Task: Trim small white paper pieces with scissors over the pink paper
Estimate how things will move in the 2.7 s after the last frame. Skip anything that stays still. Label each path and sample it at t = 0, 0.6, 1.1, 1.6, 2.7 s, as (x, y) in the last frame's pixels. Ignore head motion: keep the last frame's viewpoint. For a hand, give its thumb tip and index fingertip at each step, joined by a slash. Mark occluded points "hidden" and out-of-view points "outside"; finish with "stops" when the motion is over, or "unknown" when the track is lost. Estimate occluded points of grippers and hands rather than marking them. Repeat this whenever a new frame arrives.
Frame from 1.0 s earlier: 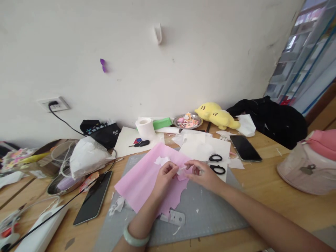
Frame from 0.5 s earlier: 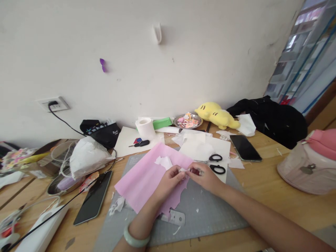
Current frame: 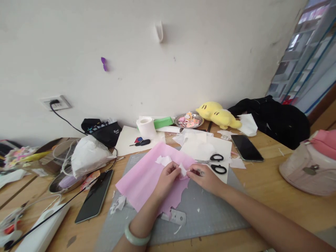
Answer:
black-handled scissors: (213, 163) (213, 163) (210, 159) hidden (188, 168)
small white paper piece: (183, 170) (179, 168) (176, 168) (172, 162) (173, 161)
left hand: (181, 169)/(179, 172) (180, 164)/(174, 168) (176, 164)/(176, 167) (176, 162)/(175, 159) (177, 163)/(176, 159)
right hand: (185, 172)/(191, 178) (193, 167)/(193, 170) (217, 166)/(212, 160) unknown

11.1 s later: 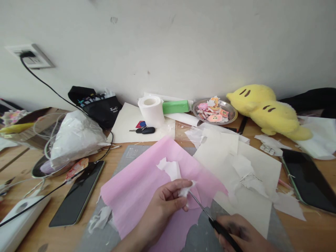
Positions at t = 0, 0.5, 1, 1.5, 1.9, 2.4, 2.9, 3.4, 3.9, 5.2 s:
left hand: (191, 199)/(191, 184) (191, 198)/(191, 184) (191, 198)/(191, 184) (192, 199)/(192, 185) (192, 200)/(192, 184) (192, 201)/(191, 183) (192, 201)/(191, 183) (193, 204)/(192, 184) stops

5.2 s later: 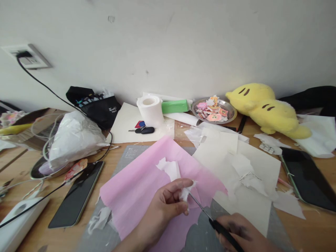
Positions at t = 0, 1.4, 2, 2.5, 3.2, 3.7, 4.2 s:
right hand: (213, 230)/(226, 250) (218, 217)/(226, 245) (214, 223)/(226, 245) (214, 229)/(228, 250) (209, 236)/outside (211, 237)/outside (209, 237)/outside

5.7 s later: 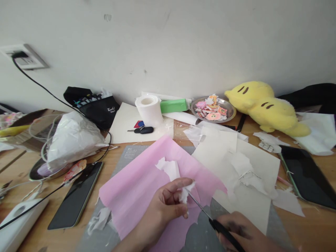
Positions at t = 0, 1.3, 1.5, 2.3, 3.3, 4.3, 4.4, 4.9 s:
black-handled scissors: (212, 221) (213, 227) (217, 215) (219, 208) (214, 171) stops
small white paper piece: (185, 193) (186, 193) (186, 194) (184, 188) (199, 217) (194, 213) (202, 223) (174, 197)
left hand: (192, 207)/(191, 182) (192, 211)/(192, 184) (190, 207)/(191, 182) (186, 204)/(188, 179) (206, 241)/(214, 210) (193, 199)/(189, 218) (203, 210)/(195, 229) (175, 183)/(171, 201)
right hand: (217, 220)/(236, 245) (211, 237)/(230, 250) (222, 211)/(225, 236) (225, 202)/(235, 227) (203, 214)/(201, 211) (202, 229)/(203, 229) (200, 232)/(201, 230) (217, 218)/(220, 230)

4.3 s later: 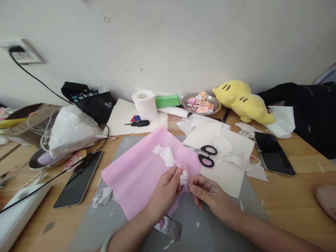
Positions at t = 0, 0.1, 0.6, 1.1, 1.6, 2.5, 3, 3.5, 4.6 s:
small white paper piece: (184, 178) (190, 184) (168, 168) hidden hidden hidden hidden hidden hidden
small pink paper cutout: (183, 168) (183, 168) (183, 168) (183, 168) (189, 172) (182, 172) (186, 177) (188, 177) (192, 181)
left hand: (183, 167)/(180, 183) (190, 173)/(185, 189) (169, 158)/(166, 172) (174, 169)/(179, 158) (184, 175)/(192, 169) (185, 174)/(182, 174) (184, 168)/(183, 179) (184, 168)/(182, 176) (187, 177)/(185, 180)
right hand: (189, 186)/(191, 191) (188, 187)/(190, 191) (200, 176)/(203, 188) (198, 164)/(202, 178) (198, 171)/(198, 177) (187, 182)/(184, 163) (188, 179)/(186, 183) (189, 180)/(187, 185) (193, 184)/(200, 194)

